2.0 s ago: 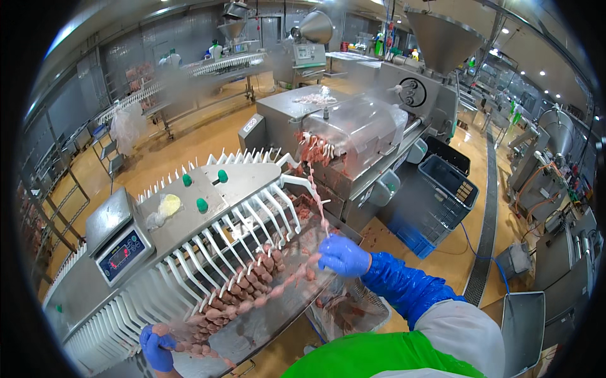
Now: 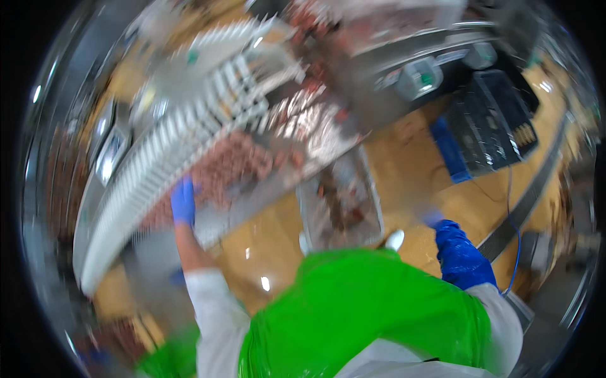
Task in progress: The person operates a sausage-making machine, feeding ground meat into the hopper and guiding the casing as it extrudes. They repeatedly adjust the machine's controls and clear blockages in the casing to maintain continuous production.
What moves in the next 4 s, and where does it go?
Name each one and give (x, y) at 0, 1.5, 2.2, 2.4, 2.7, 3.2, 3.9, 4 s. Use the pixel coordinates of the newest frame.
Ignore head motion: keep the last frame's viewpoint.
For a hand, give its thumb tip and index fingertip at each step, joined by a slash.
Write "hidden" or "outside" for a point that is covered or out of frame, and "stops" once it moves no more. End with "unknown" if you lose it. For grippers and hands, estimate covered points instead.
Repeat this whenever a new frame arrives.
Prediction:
bunched white sausage casing: hidden outside outside outside outside (423, 3) outside outside
left hand: (189, 186)/(190, 184) (395, 99)/(376, 108) (396, 91)/(389, 103) (398, 92)/(393, 101) (396, 100)/(386, 109) (406, 100)/(383, 103) (406, 99)/(396, 98) (406, 101)/(396, 100)
right hand: (412, 212)/(413, 208) (475, 60)/(486, 59) outside (424, 6)/(421, 7) (453, 13)/(452, 14) (473, 18)/(474, 16) outside outside

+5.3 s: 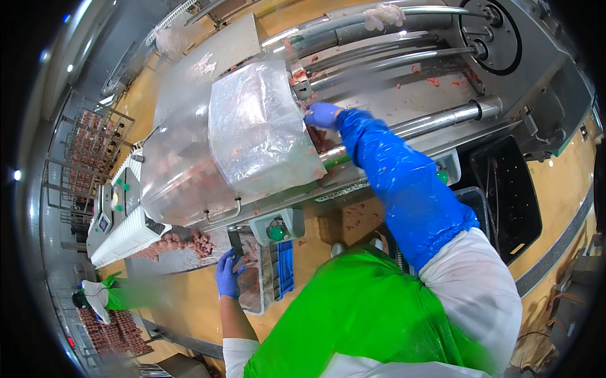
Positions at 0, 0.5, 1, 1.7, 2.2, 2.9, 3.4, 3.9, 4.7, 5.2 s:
bunched white sausage casing: hidden (341, 125) (456, 97) (239, 32) (206, 55) hidden hidden hidden hidden hidden
left hand: (227, 262)/(230, 254) (226, 261)/(228, 252) (316, 215)/(303, 171) (174, 53)/(189, 51) (179, 55)/(178, 54) (152, 74)/(156, 66) (242, 238)/(231, 234) (275, 220)/(269, 227) (276, 231)/(276, 230) (275, 231)/(276, 230)
right hand: (304, 123)/(307, 121) (343, 92)/(331, 89) (447, 67)/(454, 84) (197, 42)/(199, 38) (187, 58)/(190, 53) (185, 24)/(184, 16) (472, 90)/(472, 84) (449, 154)/(448, 143) (444, 174)/(458, 170) (443, 174)/(458, 169)

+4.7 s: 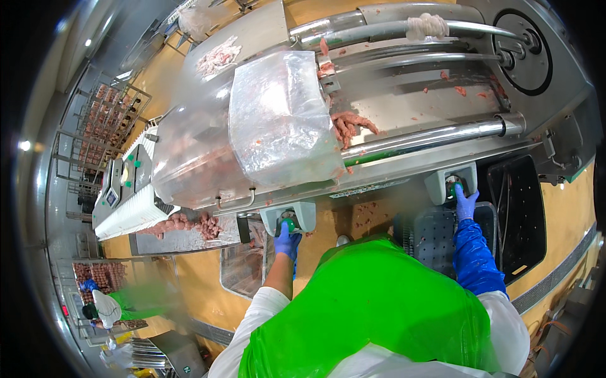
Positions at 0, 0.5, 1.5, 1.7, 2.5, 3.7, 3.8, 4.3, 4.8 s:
bunched white sausage casing: (427, 26) (427, 26) (419, 66) (423, 66) (410, 70) stops
left hand: (284, 222)/(285, 221) (284, 222)/(285, 221) (283, 224)/(285, 223) (285, 224)/(287, 222) (296, 189)/(302, 187) (285, 210)/(279, 223) stops
right hand: (457, 186)/(471, 183) (457, 185)/(471, 182) (377, 76)/(376, 71) (387, 78)/(384, 62) (447, 171)/(465, 178) (453, 178)/(466, 184) stops

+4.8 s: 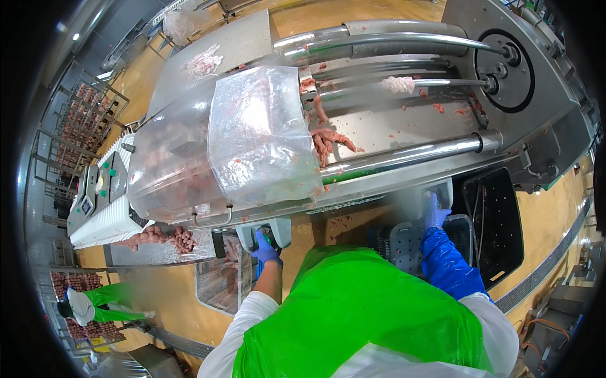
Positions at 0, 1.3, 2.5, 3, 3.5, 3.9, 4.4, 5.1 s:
left hand: (259, 230)/(252, 243) (259, 230)/(252, 244) (259, 231)/(253, 242) (276, 219)/(264, 235) (270, 223)/(260, 237) (269, 223)/(261, 235) (269, 221)/(260, 234) (272, 219)/(272, 217)

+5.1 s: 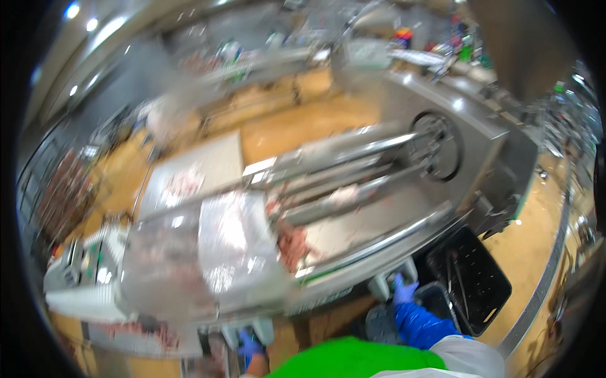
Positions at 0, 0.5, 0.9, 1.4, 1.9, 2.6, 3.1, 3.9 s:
left hand: (242, 324)/(243, 323) (244, 313)/(243, 313) (243, 318)/(242, 318) (242, 320)/(243, 319) (244, 334)/(240, 345) (249, 329)/(240, 343) (251, 326)/(242, 343) (238, 353)/(219, 348)
right hand: (401, 267)/(419, 269) (395, 267)/(415, 269) (395, 270)/(415, 271) (394, 267)/(412, 268) (401, 270)/(416, 270) (405, 265)/(421, 273) (405, 260)/(421, 270) (285, 207)/(288, 201)

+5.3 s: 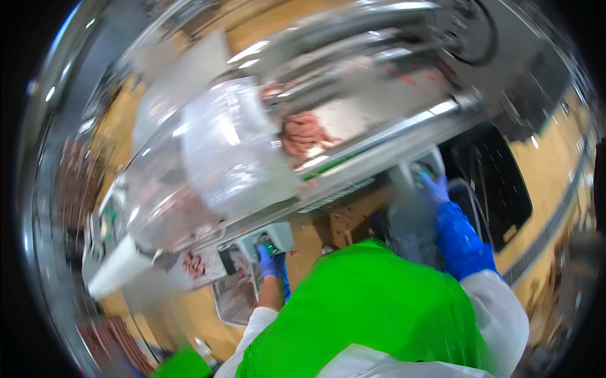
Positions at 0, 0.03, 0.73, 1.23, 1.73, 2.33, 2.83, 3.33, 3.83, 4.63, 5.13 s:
left hand: (260, 245)/(267, 240) (258, 245)/(267, 239) (247, 243)/(262, 239) (250, 245)/(264, 245) (257, 241)/(263, 242) (258, 237)/(261, 245) (257, 237)/(259, 251) (258, 238)/(258, 251) (257, 237)/(260, 248) (262, 239)/(269, 233) (260, 234)/(271, 225)
right hand: (421, 174)/(426, 168) (419, 173)/(427, 167) (416, 172)/(432, 170) (420, 170)/(425, 161) (418, 164)/(438, 162) (419, 165)/(438, 165) (420, 168)/(442, 169) (421, 168)/(443, 169) (424, 166)/(439, 167) (422, 165)/(429, 164) (416, 162)/(428, 165)

